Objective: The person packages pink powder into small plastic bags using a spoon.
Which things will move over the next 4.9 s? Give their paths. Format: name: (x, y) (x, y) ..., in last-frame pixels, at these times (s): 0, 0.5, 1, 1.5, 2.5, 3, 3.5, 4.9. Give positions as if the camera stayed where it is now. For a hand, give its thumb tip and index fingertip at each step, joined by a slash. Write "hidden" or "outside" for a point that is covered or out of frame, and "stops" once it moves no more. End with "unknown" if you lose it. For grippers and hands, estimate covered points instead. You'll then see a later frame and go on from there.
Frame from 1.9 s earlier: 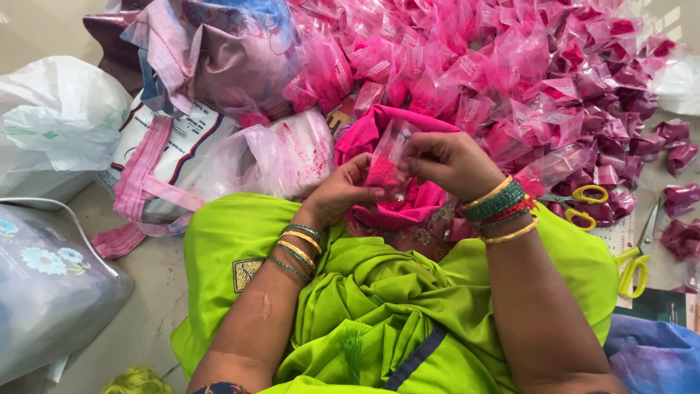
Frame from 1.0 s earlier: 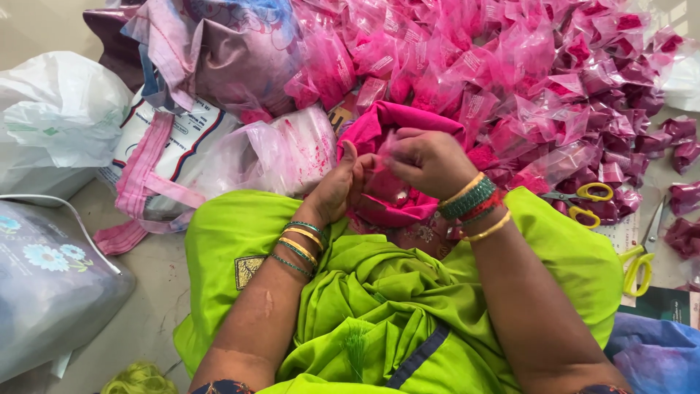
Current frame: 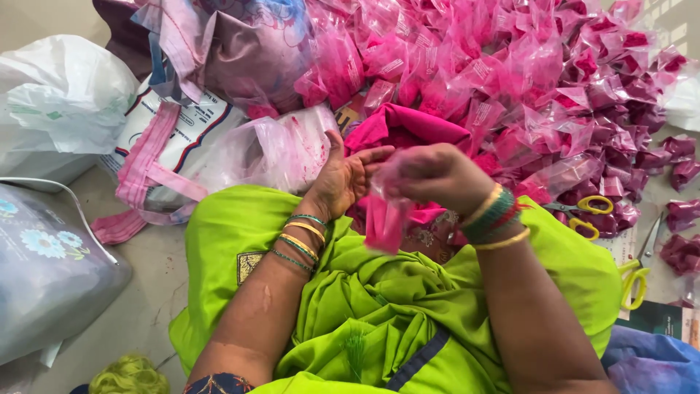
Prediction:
small clear plastic bag of pink powder: (386, 210) (390, 172) (401, 158) (396, 159) outside hidden hidden hidden
left hand: (326, 131)/(392, 149) (390, 201)/(399, 172) (392, 198)/(403, 165) (384, 176)/(393, 164) (371, 153)/(380, 147) (373, 153)/(380, 143) (242, 109)/(240, 121) (342, 159)/(343, 161)
right hand: (400, 181)/(400, 174) (393, 159)/(396, 165) (425, 133)/(414, 138) (404, 158)/(412, 120) outside unknown

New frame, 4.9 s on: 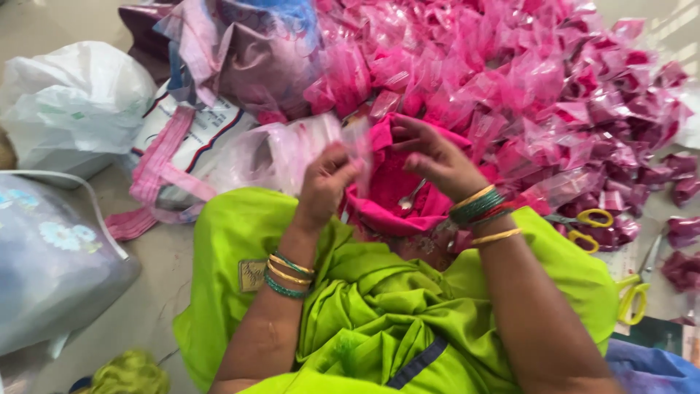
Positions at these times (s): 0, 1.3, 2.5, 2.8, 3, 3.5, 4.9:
small clear plastic bag: (357, 151) (375, 183) (402, 190) (399, 183) (402, 174) (396, 173) (381, 154)
left hand: (355, 164)/(356, 165) (373, 169)/(365, 175) (403, 201)/(416, 156) (398, 200)/(401, 152) (400, 198)/(398, 138) (384, 182)/(392, 146) (378, 181)/(372, 141)
right hand: (407, 159)/(399, 127) (386, 180)/(379, 168) (417, 221)/(387, 205) (415, 213)/(383, 187) (414, 199)/(403, 182) (416, 183)/(399, 162) (442, 172)/(447, 160)

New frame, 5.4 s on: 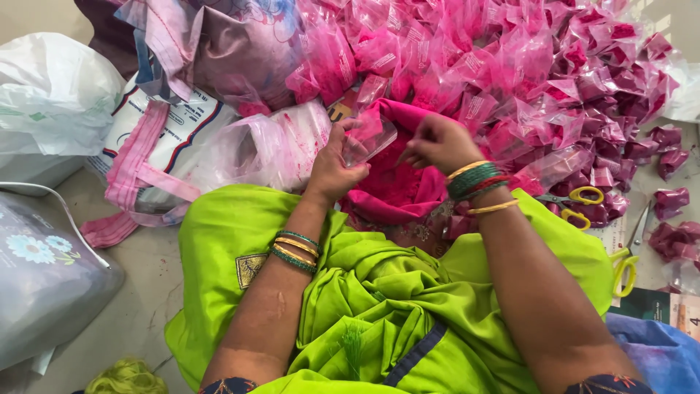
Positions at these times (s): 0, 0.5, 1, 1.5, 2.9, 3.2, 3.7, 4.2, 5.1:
small metal spoon: (402, 160) (435, 148) (433, 140) (437, 133) (426, 155) (429, 145) (447, 122) (400, 142) (426, 149)
right hand: (412, 144)/(419, 140) (457, 126)/(469, 127) (452, 126)/(464, 124) (473, 117)/(479, 117) (451, 136)/(453, 133) (450, 130)/(455, 125) (483, 108)/(491, 109) (420, 138)/(423, 134) (444, 135)/(445, 131)

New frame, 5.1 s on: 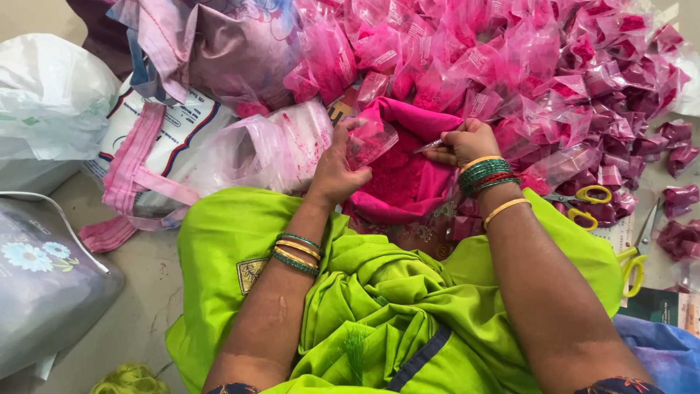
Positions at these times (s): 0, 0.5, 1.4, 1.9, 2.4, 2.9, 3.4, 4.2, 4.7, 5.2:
small clear plastic bag: (370, 141) (368, 141) (370, 144) (369, 140) (369, 138) (363, 135) (378, 143) (367, 138) (374, 139) (383, 146)
small metal spoon: (427, 148) (429, 139) (405, 144) (436, 159) (424, 148) (439, 138) (455, 117) (446, 108) (393, 183) (393, 183)
left hand: (369, 170)/(360, 123) (369, 170)/(361, 123) (371, 175)/(367, 124) (369, 169)/(360, 120) (369, 169)/(359, 120) (368, 164)/(353, 116) (374, 175)/(366, 119) (374, 169)/(347, 106) (378, 168)/(346, 107) (378, 164)/(362, 117)
right hand: (444, 133)/(446, 129) (456, 123)/(465, 121) (413, 146)/(416, 143) (454, 137)/(457, 135) (436, 136)/(442, 131) (465, 123)/(473, 122) (490, 103)/(497, 107) (480, 108)/(485, 115) (426, 149)/(435, 111) (397, 151)/(400, 143)

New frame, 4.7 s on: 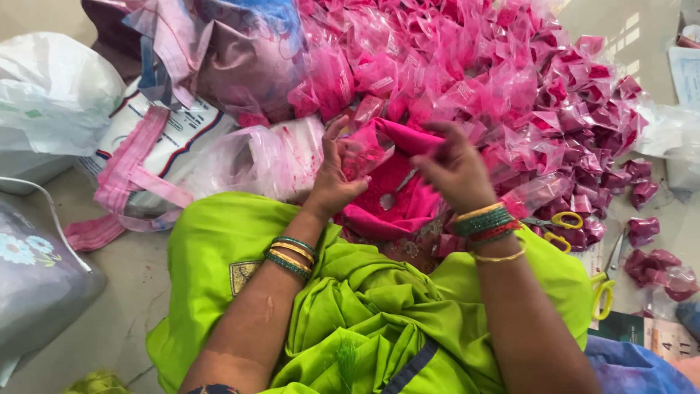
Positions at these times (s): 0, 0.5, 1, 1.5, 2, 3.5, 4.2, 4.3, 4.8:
small clear plastic bag: (365, 151) (375, 158) (384, 154) (385, 160) (376, 173) (350, 144) (340, 139) stops
left hand: (368, 179)/(341, 119) (369, 175)/(355, 129) (366, 171)/(362, 167) (353, 152)/(365, 163) (376, 212)/(392, 166) (336, 143)/(360, 147) (300, 129)/(347, 136) (302, 128)/(347, 134) (306, 127)/(345, 132)
right hand: (415, 163)/(425, 128) (388, 163)/(392, 156) (404, 168)/(403, 153) (414, 163)/(411, 153) (405, 172)/(396, 166) (431, 153)/(420, 144) (424, 162)/(427, 156) (425, 155)/(431, 152) (423, 161)/(425, 158)

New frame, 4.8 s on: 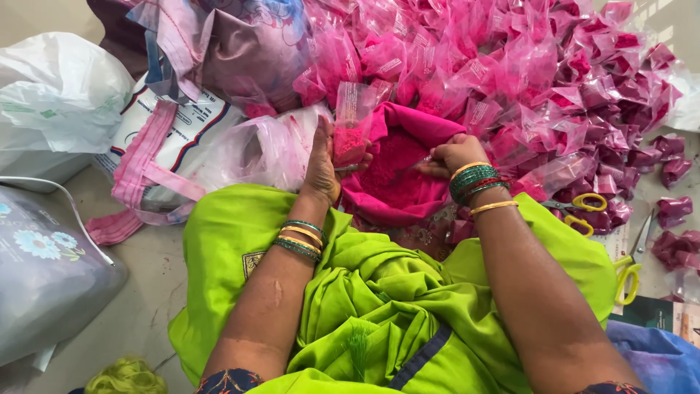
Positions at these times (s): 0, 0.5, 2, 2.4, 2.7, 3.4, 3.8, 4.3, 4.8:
small clear plastic bag: (351, 127) (349, 128) (377, 148) (372, 151) (365, 135) (352, 127) (349, 126) (369, 135) (376, 140)
small metal spoon: (415, 166) (417, 155) (407, 146) (407, 149) (453, 105) (409, 168) (413, 160) (467, 122) (431, 123)
left hand: (316, 120)/(355, 123) (316, 122)/(352, 126) (334, 128)/(376, 145) (330, 126)/(377, 146) (317, 123)/(372, 145) (306, 118)/(361, 125) (307, 118)/(356, 125) (330, 120)/(369, 133) (337, 125)/(375, 138)
right hand: (435, 150)/(438, 147) (444, 144)/(452, 140) (425, 151)/(434, 147) (430, 148)/(441, 148) (507, 97)/(515, 105) (422, 151)/(431, 148) (433, 143)/(442, 141) (513, 107)/(520, 113) (448, 130)/(455, 132)

